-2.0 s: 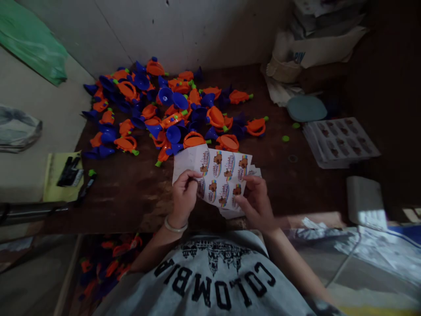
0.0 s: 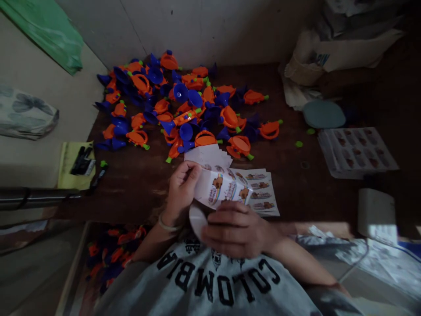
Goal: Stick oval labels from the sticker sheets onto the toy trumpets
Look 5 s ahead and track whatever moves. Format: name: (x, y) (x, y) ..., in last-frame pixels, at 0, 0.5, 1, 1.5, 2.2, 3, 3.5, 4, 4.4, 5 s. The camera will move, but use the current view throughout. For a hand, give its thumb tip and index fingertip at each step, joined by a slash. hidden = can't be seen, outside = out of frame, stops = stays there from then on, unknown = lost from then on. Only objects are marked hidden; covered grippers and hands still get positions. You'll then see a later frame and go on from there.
white sheet of oval stickers: (222, 187) (213, 169) (225, 154) (210, 148) stops
orange and blue toy trumpet: (178, 147) (178, 147) (178, 147) (169, 145) (204, 168) (202, 168) (201, 169) (201, 167) (201, 168) (199, 172)
oval printed label: (198, 220) (228, 155) (192, 225) (242, 139) (232, 136) (237, 136) (231, 137) (233, 136) (231, 137) (242, 130)
oval printed label: hidden hidden hidden (225, 173) (215, 185) (219, 171) (216, 171) (216, 170) (214, 170) (210, 175)
left hand: (204, 167)/(203, 173) (208, 170)/(209, 174) (209, 160)/(209, 152) (171, 153)/(168, 151) (217, 184)/(215, 170) (215, 186)/(203, 158) (214, 185)/(203, 158) (208, 181)/(202, 158) (208, 179)/(201, 158) (210, 185)/(200, 163)
right hand: (218, 232)/(210, 235) (227, 179)/(234, 159) (212, 217)/(200, 222) (234, 182)/(262, 146) (230, 176)/(260, 141) (219, 171)/(258, 146) (217, 174)/(253, 146) (216, 173)/(251, 145) (214, 173)/(250, 146) (221, 165)/(256, 139)

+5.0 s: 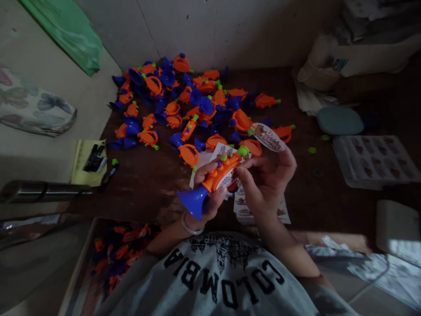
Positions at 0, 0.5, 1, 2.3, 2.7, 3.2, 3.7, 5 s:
white sheet of oval stickers: (222, 151) (222, 151) (222, 151) (222, 151) (222, 151) (226, 167) (219, 166) (203, 167)
orange and blue toy trumpet: (218, 176) (222, 172) (228, 164) (225, 175) (224, 181) (156, 178) (153, 182) (153, 182)
oval printed label: (268, 137) (257, 140) (222, 176) (232, 182) (227, 185) (176, 184) (153, 183) (153, 183)
left hand: (224, 190)/(215, 167) (217, 176)/(219, 161) (219, 183)/(209, 161) (222, 192)/(215, 169) (220, 196)/(217, 177) (179, 188)/(175, 175) (210, 193)/(224, 183) (195, 169)/(200, 161)
right hand: (236, 170)/(276, 146) (239, 168)/(269, 141) (220, 206)/(232, 180) (236, 179)/(240, 177) (233, 176)/(287, 149) (235, 176)/(236, 153) (239, 175)/(246, 158) (226, 204)/(226, 198)

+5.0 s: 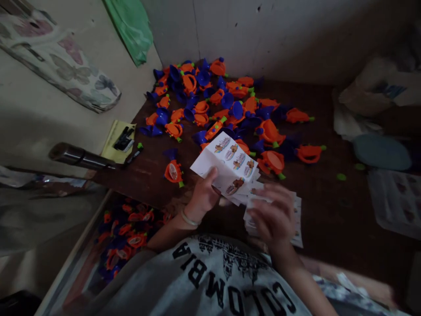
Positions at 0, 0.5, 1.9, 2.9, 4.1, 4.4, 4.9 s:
white sheet of oval stickers: (225, 167) (226, 171) (242, 173) (242, 173) (242, 173) (242, 173) hidden
orange and blue toy trumpet: (205, 146) (205, 146) (213, 178) (235, 176) (235, 180) (234, 178) (242, 166)
oval printed label: hidden (264, 168) (283, 142) (295, 149) (301, 143) (322, 134) (279, 161)
oval printed label: hidden hidden (251, 197) (245, 182) (241, 183) (240, 182) hidden
left hand: (218, 167)/(222, 161) (225, 174)/(227, 166) (217, 183)/(215, 162) (240, 192)/(234, 164) (238, 191)/(233, 174) (236, 190)/(230, 164) (247, 195)/(236, 161)
right hand: (244, 207)/(248, 200) (247, 190)/(274, 179) (261, 184)/(288, 158) (250, 179)/(297, 162) (253, 175)/(302, 159) (257, 170)/(307, 151) unknown

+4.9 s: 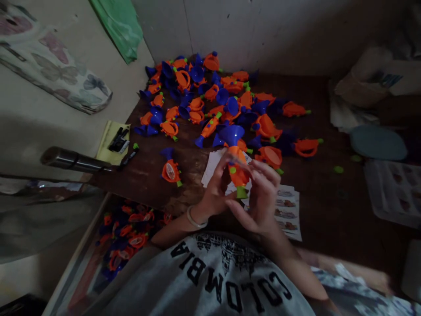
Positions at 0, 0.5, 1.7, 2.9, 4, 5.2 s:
white sheet of oval stickers: hidden hidden hidden (237, 187) (233, 201) (228, 181)
orange and blue toy trumpet: (237, 164) (237, 170) (239, 175) (184, 174) stops
oval printed label: (276, 157) (246, 178) (238, 181) (185, 174) stops
left hand: (244, 192)/(232, 159) (231, 189)/(226, 160) (237, 193)/(236, 171) (234, 167)/(234, 153) (230, 173)/(233, 162) (237, 148)/(240, 143)

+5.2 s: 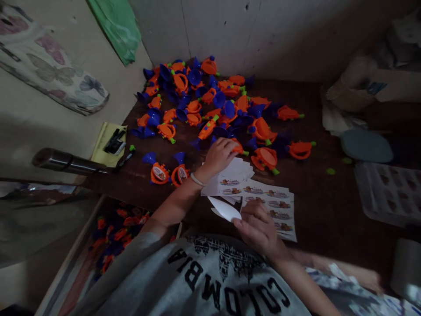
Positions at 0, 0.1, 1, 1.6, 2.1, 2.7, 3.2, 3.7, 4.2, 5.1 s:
orange and blue toy trumpet: (207, 129) (208, 128) (248, 192) (235, 179) (238, 180) (242, 182) (242, 178) (244, 183) (238, 180) (246, 184)
oval printed label: (224, 208) (228, 204) (337, 143) (303, 141) (301, 140) (310, 139) (350, 127) (255, 156) (242, 185) (240, 187)
oval printed label: (220, 214) (222, 212) (292, 142) (241, 184) (242, 186) (240, 185) (238, 185) hidden hidden hidden
left hand: (234, 150)/(237, 145) (223, 139)/(224, 133) (245, 219)/(252, 176) (237, 193)/(230, 164) (239, 197)/(232, 170) (240, 195)/(232, 174) (234, 187)/(229, 164) (244, 192)/(239, 162) (233, 195)/(231, 164) (232, 200)/(235, 170)
right hand: (238, 218)/(229, 219) (237, 215)/(233, 214) (278, 171)/(335, 153) (252, 182)/(308, 155) (252, 183)/(306, 154) (252, 180)/(313, 158) (255, 176)/(326, 144) (226, 208)/(261, 176) (251, 179)/(257, 180) (252, 182)/(256, 183)

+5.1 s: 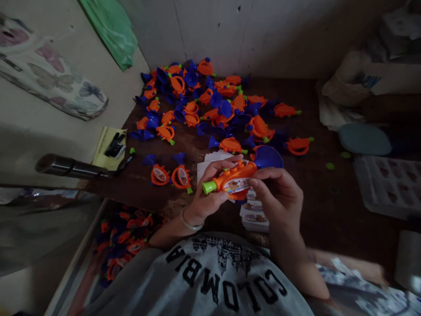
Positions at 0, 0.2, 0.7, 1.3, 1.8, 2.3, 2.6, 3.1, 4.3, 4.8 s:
orange and blue toy trumpet: (237, 176) (237, 177) (234, 174) (200, 176) (166, 170) stops
oval printed label: (237, 184) (238, 185) (234, 184) hidden hidden (165, 168) stops
oval printed label: hidden hidden hidden (223, 190) (224, 193) (225, 195) hidden hidden (254, 170) (239, 205)
left hand: (230, 196)/(232, 167) (232, 193)/(232, 169) (232, 192)/(230, 172) (201, 189)/(200, 175) (195, 182)/(193, 166) (219, 159)/(221, 154) (226, 161)/(230, 156) (228, 164)/(231, 160) (224, 152)/(225, 149) (218, 147)/(221, 146)
right hand: (249, 179)/(254, 180) (247, 180)/(253, 180) (244, 177)/(245, 176) (245, 166)/(266, 146) (224, 185)/(228, 166) (230, 186)/(234, 166) (237, 189)/(230, 180) (248, 190)/(231, 192) (241, 197)/(252, 179) (244, 215)/(238, 216)

